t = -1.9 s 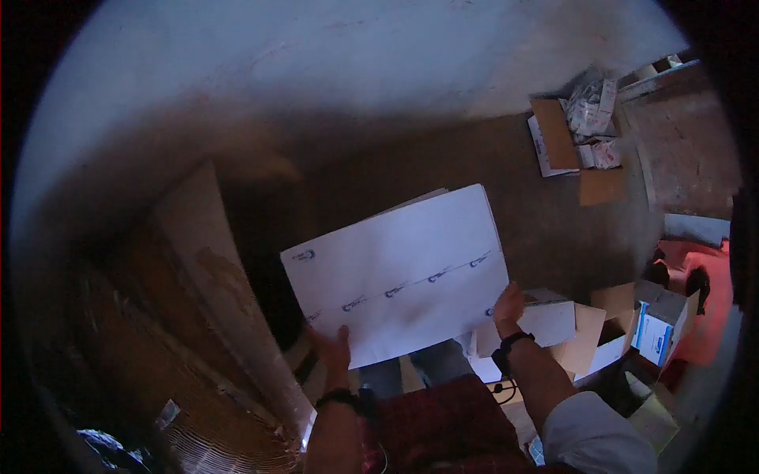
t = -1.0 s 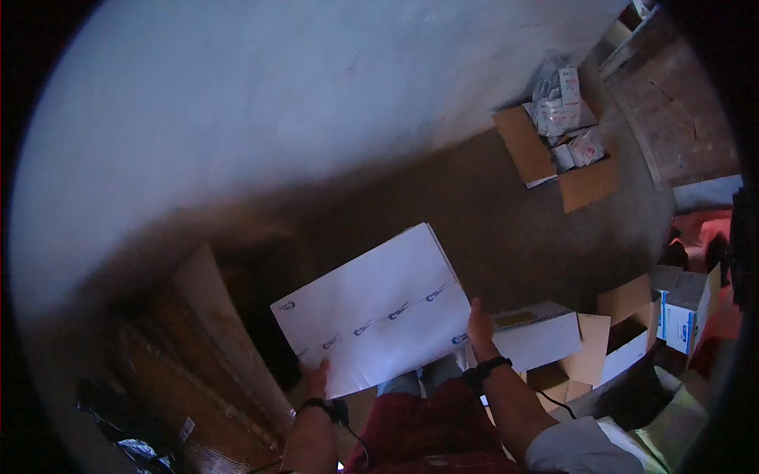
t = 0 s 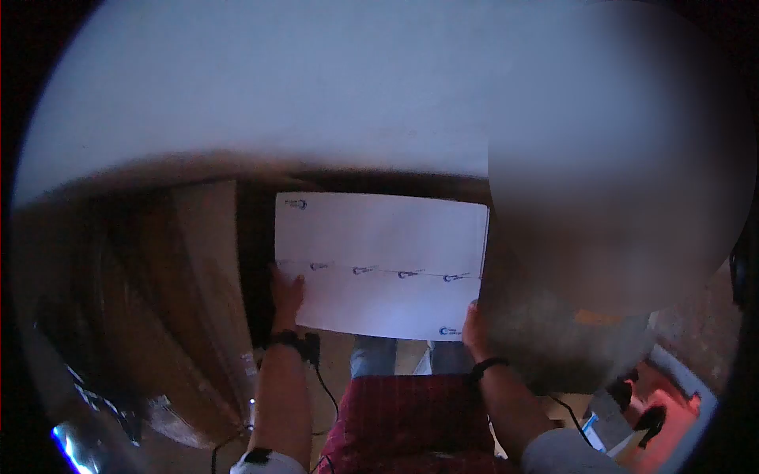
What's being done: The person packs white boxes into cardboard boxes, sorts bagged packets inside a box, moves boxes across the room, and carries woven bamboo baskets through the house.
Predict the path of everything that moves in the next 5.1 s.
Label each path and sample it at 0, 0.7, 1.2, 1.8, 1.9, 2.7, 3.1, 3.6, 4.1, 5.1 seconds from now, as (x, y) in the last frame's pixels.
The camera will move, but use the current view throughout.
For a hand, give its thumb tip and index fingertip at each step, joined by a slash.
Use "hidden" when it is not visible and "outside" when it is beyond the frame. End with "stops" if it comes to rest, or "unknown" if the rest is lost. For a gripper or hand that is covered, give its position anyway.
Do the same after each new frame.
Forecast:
closed white cardboard box: (381, 265) (337, 284) stops
left hand: (300, 277)/(273, 263) (351, 389)/(332, 379) (308, 433)/(309, 429) (366, 460)/(368, 454) (365, 453)/(367, 446) outside/(363, 472) (341, 454)/(343, 445) outside/(362, 470) (332, 457)/(332, 449) outside
right hand: (473, 304)/(468, 306) (515, 298)/(518, 304) (387, 327)/(402, 320) (368, 334)/(382, 326) (360, 320)/(373, 313) (314, 362)/(329, 356) (308, 337)/(324, 329) (325, 381)/(338, 378) (411, 351)/(426, 350) (335, 329)/(350, 324)

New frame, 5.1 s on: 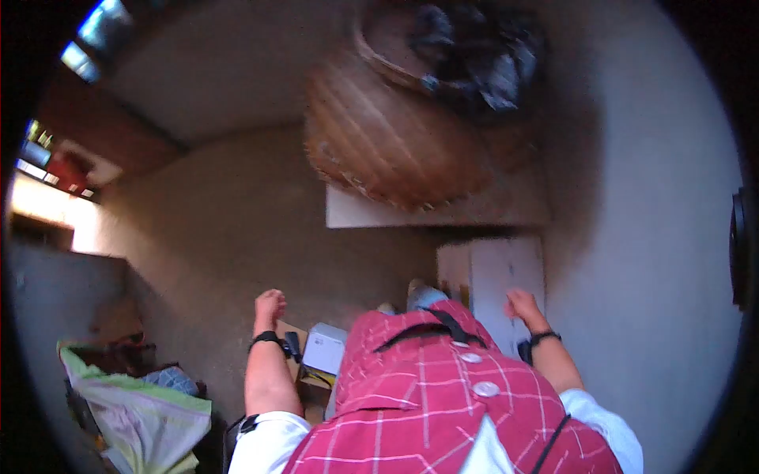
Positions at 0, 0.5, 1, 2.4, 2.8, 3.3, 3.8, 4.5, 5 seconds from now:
white cardboard box with yellow packets: (314, 361) (314, 361) (314, 361) (314, 361) (314, 361) (314, 361) (314, 361) (322, 422) (346, 444)
left hand: (280, 293)/(282, 291) (296, 302)/(298, 301) (286, 298)/(288, 299) (384, 447)/(385, 445) (381, 457)/(385, 455) (361, 435)/(368, 435) (327, 401)/(346, 417) (368, 414)/(376, 414) (392, 430)/(400, 424)
right hand: (508, 292)/(507, 300) (522, 257)/(520, 263) (526, 288)/(525, 297) (396, 291)/(399, 288) (334, 328)/(338, 323) (287, 356)/(287, 353) (277, 372)/(263, 363) (293, 386)/(289, 381) (267, 391)/(274, 399)

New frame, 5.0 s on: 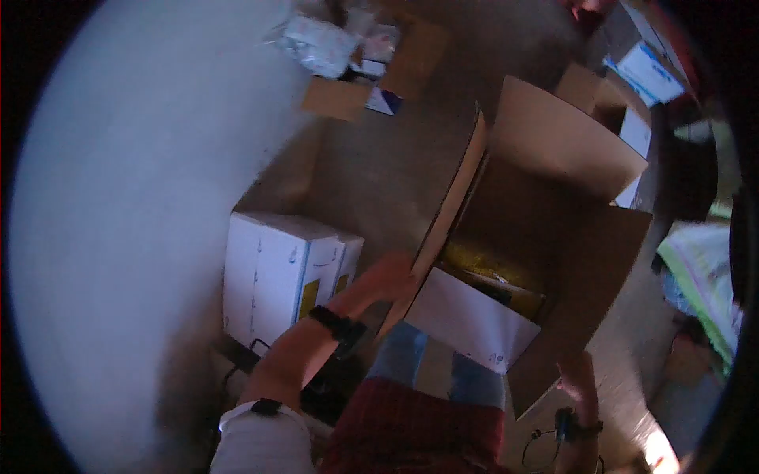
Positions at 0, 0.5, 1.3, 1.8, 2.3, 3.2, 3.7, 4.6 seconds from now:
white cardboard box with yellow packets: (504, 249) (312, 245) (260, 212) (289, 281) (287, 266) (291, 277) (297, 250) (297, 250)
left hand: (415, 278)/(404, 276) (137, 372)/(132, 354) (89, 307)/(99, 293) (278, 353)/(248, 341) (279, 332)/(252, 320) (279, 242)/(246, 251) (279, 237)/(245, 243) (384, 41)/(375, 48)
right hand: (558, 379)/(559, 361) (475, 455)/(480, 430) (395, 324)/(395, 302) (265, 317)/(257, 304) (268, 141)/(277, 128) (333, 264)/(327, 250) (541, 60)/(544, 65) (491, 12)/(493, 15)

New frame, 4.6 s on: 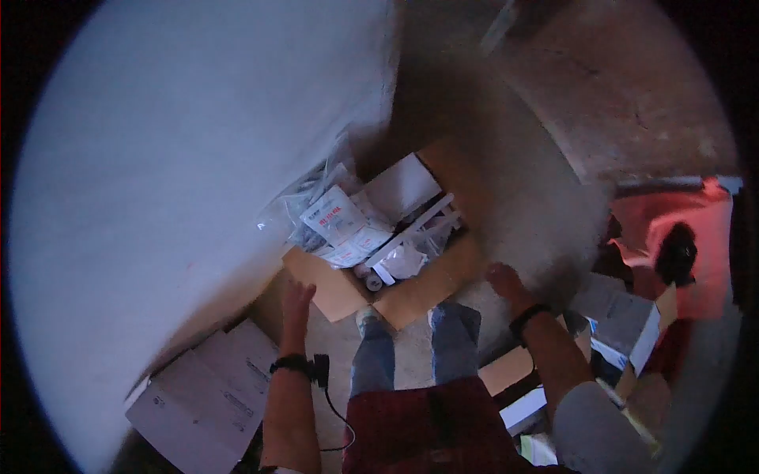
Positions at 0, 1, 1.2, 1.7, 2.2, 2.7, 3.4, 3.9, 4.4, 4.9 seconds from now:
large clear bag of white packets: (332, 219) (311, 250) (305, 259) (329, 245) (304, 263) (291, 315) (381, 270) (382, 281) stops
small clear bag of packets: (415, 249) (437, 252) (444, 233) (444, 214) (438, 217) (442, 225) (436, 221) stops
left hand: (313, 293)/(303, 282) (294, 291)/(288, 285) (283, 295)/(281, 289) (292, 283)/(293, 277) (265, 290)/(276, 290) (278, 360)/(290, 354) (357, 307)/(353, 307) (334, 324)/(331, 318) (349, 316)/(343, 309) (325, 301)/(324, 300)
right hand: (487, 278)/(488, 276) (455, 249)/(454, 241) (462, 230)/(461, 222) (453, 208)/(458, 202) (449, 225)/(454, 207) (467, 258)/(472, 235) (467, 237)/(474, 226) (468, 215)/(465, 216) (464, 217)/(464, 214) (469, 208)/(471, 203)

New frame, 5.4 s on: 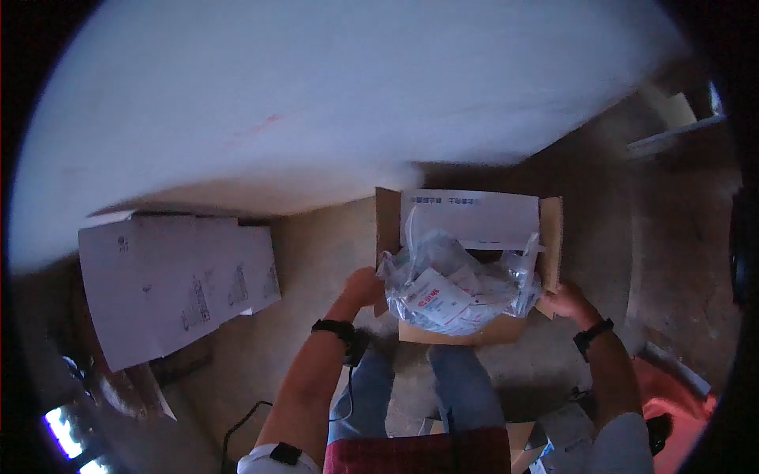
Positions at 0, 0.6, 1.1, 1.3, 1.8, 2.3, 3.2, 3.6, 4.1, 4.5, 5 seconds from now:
open cardboard box with bottles and blue print: (465, 261) (452, 280) (200, 211) (108, 250) (98, 274) (158, 247) (71, 260) (199, 179) (256, 186) (203, 179) (194, 187)
left hand: (381, 283)/(375, 281) (315, 347)/(313, 342) unknown
right hand: (545, 292)/(548, 284) (599, 285)/(595, 278) unknown

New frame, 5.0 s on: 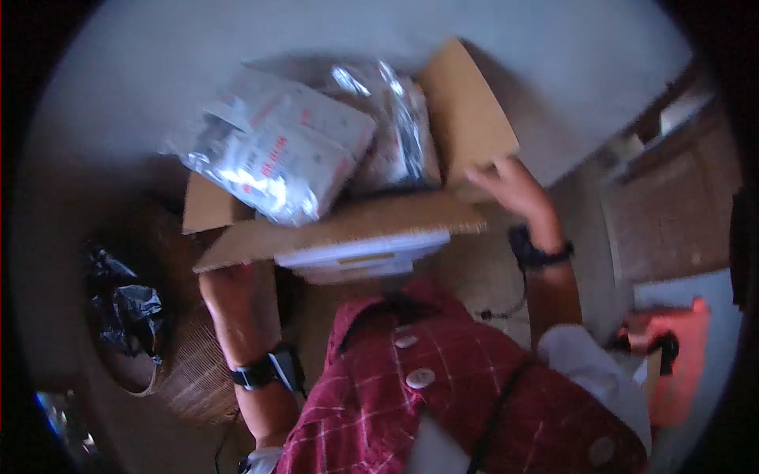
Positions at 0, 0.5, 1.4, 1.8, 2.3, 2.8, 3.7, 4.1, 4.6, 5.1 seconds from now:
open cardboard box with bottles and blue print: (344, 172) (354, 197) (354, 184) (338, 177) (338, 177) (358, 159) (358, 159) hidden hidden hidden
large clear bag of white packets: (279, 148) (279, 148) (261, 74) (300, 110) (308, 109) (308, 109) hidden hidden hidden hidden
left hand: (213, 246)/(223, 228) (255, 276)/(269, 260) (280, 284)/(298, 275) (272, 259)/(294, 246) (274, 257)/(295, 247) (318, 200)/(323, 190) (514, 265)/(507, 261) (571, 318)/(565, 317) (596, 341)/(592, 341) (569, 375)/(566, 363)
right hand: (477, 171)/(479, 162) (268, 89)/(290, 59) outside (364, 88)/(371, 104) (399, 40)/(413, 23) (383, 135)/(393, 131) (506, 418)/(501, 419) (537, 418)/(531, 421) (541, 452)/(536, 454) (565, 414)/(568, 427)

